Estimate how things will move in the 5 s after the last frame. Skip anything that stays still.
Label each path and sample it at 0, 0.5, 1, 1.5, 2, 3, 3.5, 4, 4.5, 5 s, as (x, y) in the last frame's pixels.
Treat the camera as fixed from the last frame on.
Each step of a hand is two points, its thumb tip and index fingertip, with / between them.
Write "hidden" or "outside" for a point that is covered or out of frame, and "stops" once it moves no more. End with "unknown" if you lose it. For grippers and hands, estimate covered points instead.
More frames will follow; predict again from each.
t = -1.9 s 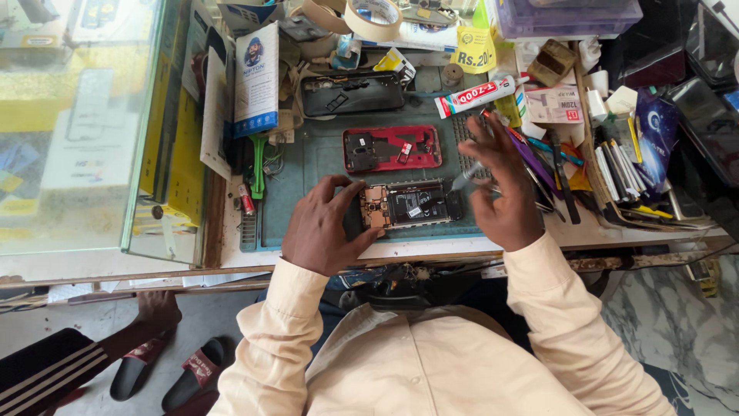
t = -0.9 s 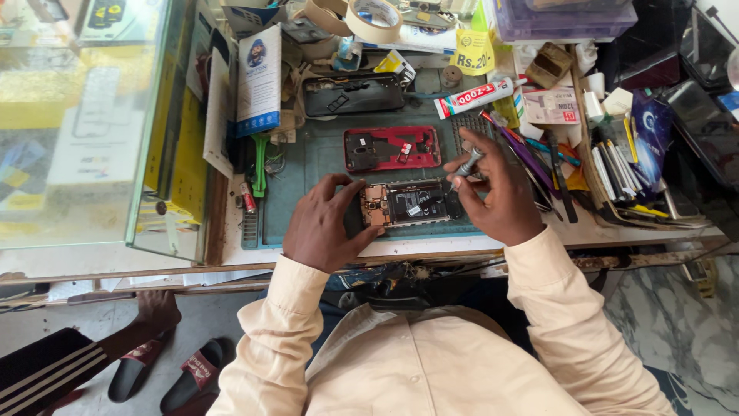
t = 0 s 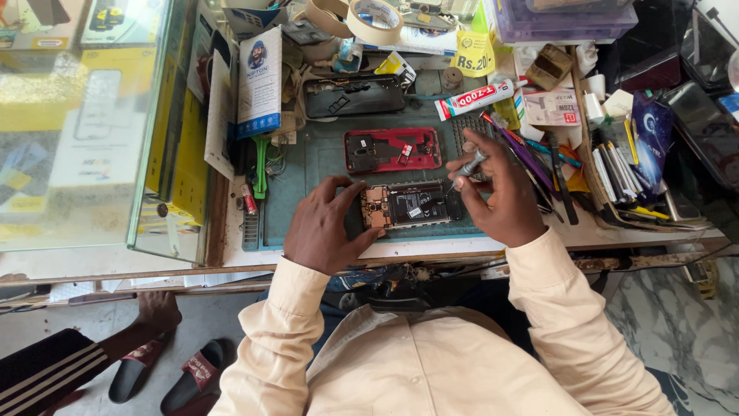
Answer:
small grey screwdriver: (466, 169) (480, 169) (452, 187) (449, 167) (461, 134) (465, 158) (462, 162) (468, 159) (459, 162) (463, 168)
left hand: (377, 233)/(360, 183) (377, 232)/(360, 183) (375, 231)/(358, 182) (375, 231)/(359, 183) (375, 233)/(360, 184) (376, 233)/(358, 184) (377, 234)/(358, 186) (359, 236)/(310, 152) (374, 229)/(356, 170) (377, 234)/(365, 190)
right hand: (458, 181)/(467, 132) (465, 184)/(469, 139) (449, 195)/(460, 189) (444, 177)/(456, 172) (451, 146)/(456, 138) (451, 166)/(460, 133) (448, 171)/(451, 134) (464, 170)/(453, 129) (465, 171)/(452, 132) (459, 170)/(460, 132)

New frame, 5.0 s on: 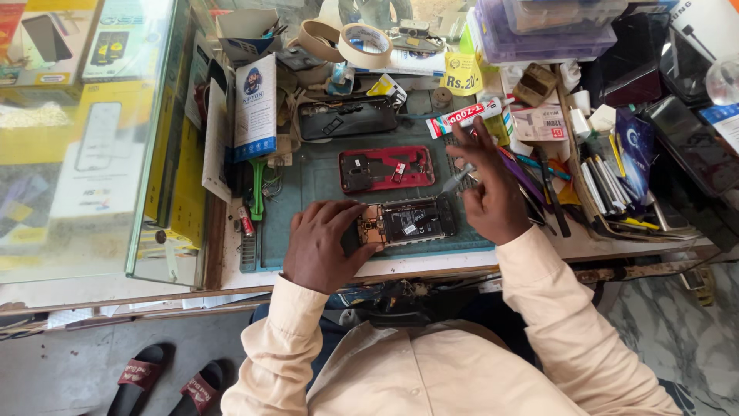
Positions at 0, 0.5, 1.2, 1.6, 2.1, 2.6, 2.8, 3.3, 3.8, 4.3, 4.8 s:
small grey screwdriver: (455, 180) (461, 172) (447, 172) (451, 167) (449, 133) (469, 137) (475, 162) (466, 170) stops
right hand: (451, 182)/(449, 145) (448, 185)/(453, 141) (444, 181)/(449, 131) (448, 180)/(451, 129) (440, 136)/(453, 125) (454, 142)/(467, 127) (462, 171)/(476, 134) (449, 181)/(463, 150) (446, 181)/(454, 151) (462, 175)/(458, 142) (472, 175)/(460, 143)

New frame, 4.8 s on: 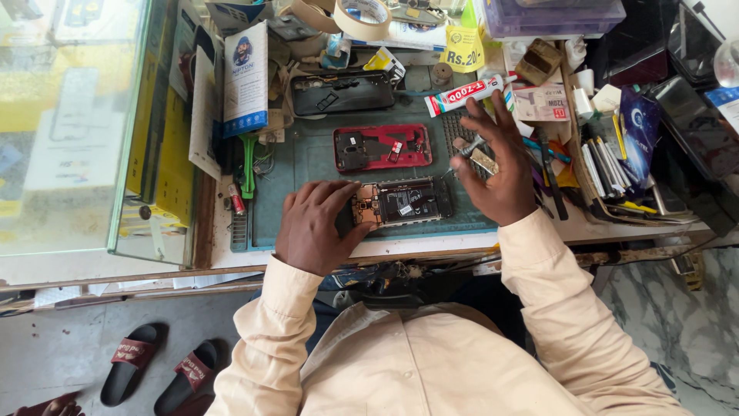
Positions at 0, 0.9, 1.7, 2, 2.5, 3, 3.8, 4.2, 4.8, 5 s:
small grey screwdriver: (465, 151) (458, 159) (464, 154) (466, 135) (451, 112) (478, 167) (468, 183) (460, 178) (466, 181) (467, 174)
left hand: (368, 229)/(354, 183) (368, 229)/(355, 184) (368, 228)/(355, 183) (369, 227)/(355, 183) (369, 227)/(356, 183) (371, 228)/(357, 184) (370, 228)/(357, 185) (361, 223)/(279, 152) (377, 230)/(350, 170) (373, 232)/(350, 184)
right hand: (473, 160)/(462, 126) (472, 158)/(462, 121) (455, 166)/(468, 115) (454, 145)/(473, 106) (444, 111)/(455, 101) (464, 177)/(482, 134) (459, 192)/(461, 157) (466, 184)/(454, 150) (468, 181)/(466, 147) (468, 179)/(469, 144)

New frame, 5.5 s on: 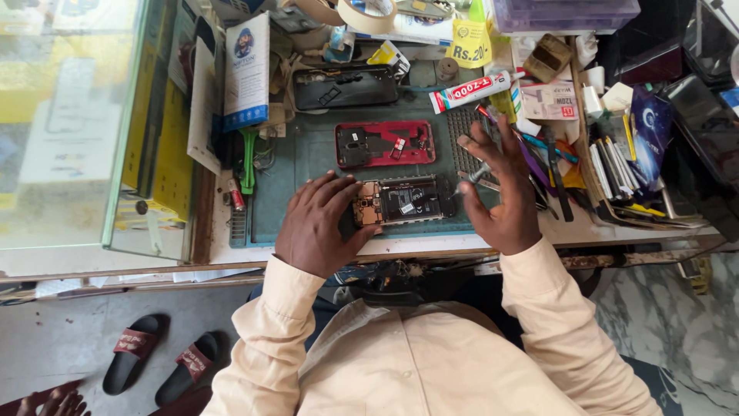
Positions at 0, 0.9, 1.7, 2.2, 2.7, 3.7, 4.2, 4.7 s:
small grey screwdriver: (472, 178) (470, 182) (483, 171) (460, 114) (485, 169) (470, 196) (477, 196) (476, 196)
right hand: (476, 186)/(470, 147) (489, 189)/(469, 153) (473, 181)/(503, 124) (447, 117)/(459, 104) (468, 179)/(492, 138) (459, 207)/(458, 173) (477, 202)/(476, 168) (483, 202)/(478, 169)

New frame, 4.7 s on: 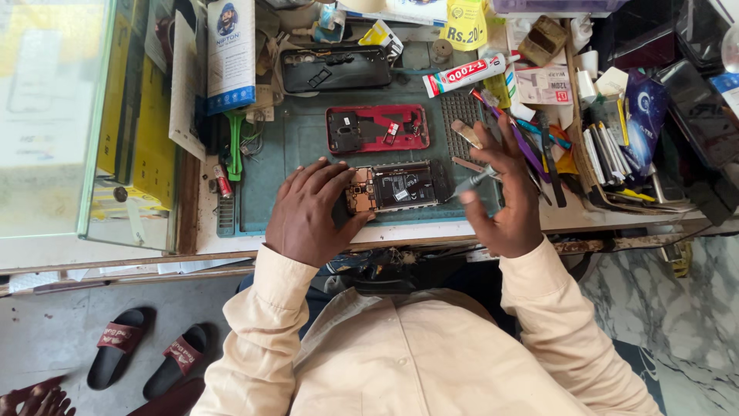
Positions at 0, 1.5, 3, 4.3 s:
small grey screwdriver: (471, 183) (470, 179) (475, 175) (474, 121)
right hand: (477, 188)/(474, 154) (473, 186)/(474, 144) (462, 188)/(481, 134) (473, 138)/(485, 119)

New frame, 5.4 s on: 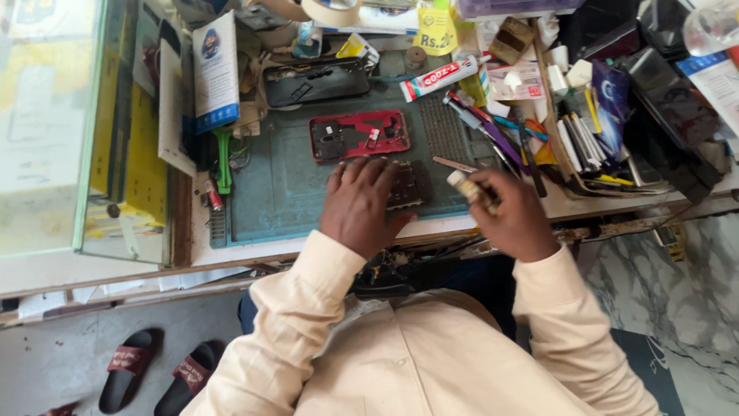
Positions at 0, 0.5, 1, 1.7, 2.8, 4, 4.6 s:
opened phone with exposed battery: (390, 188) (383, 193) (381, 193) (384, 202) (381, 198) (399, 203) (441, 266)
pry blade with tape-wrapped handle: (476, 192) (470, 188) (467, 181) (463, 193) (459, 186) (492, 204) (559, 221)
left hand: (408, 217)/(392, 162) (411, 215)/(405, 160) (412, 213)/(411, 161) (431, 211)/(415, 177) (435, 209)/(414, 170) (424, 195)/(411, 164) (455, 229)/(456, 220)
right hand: (470, 197)/(471, 178) (462, 191)/(466, 180) (450, 184)/(457, 169) (445, 191)/(451, 180) (444, 188)/(449, 178) (475, 205)/(480, 195) (582, 217)/(547, 213)

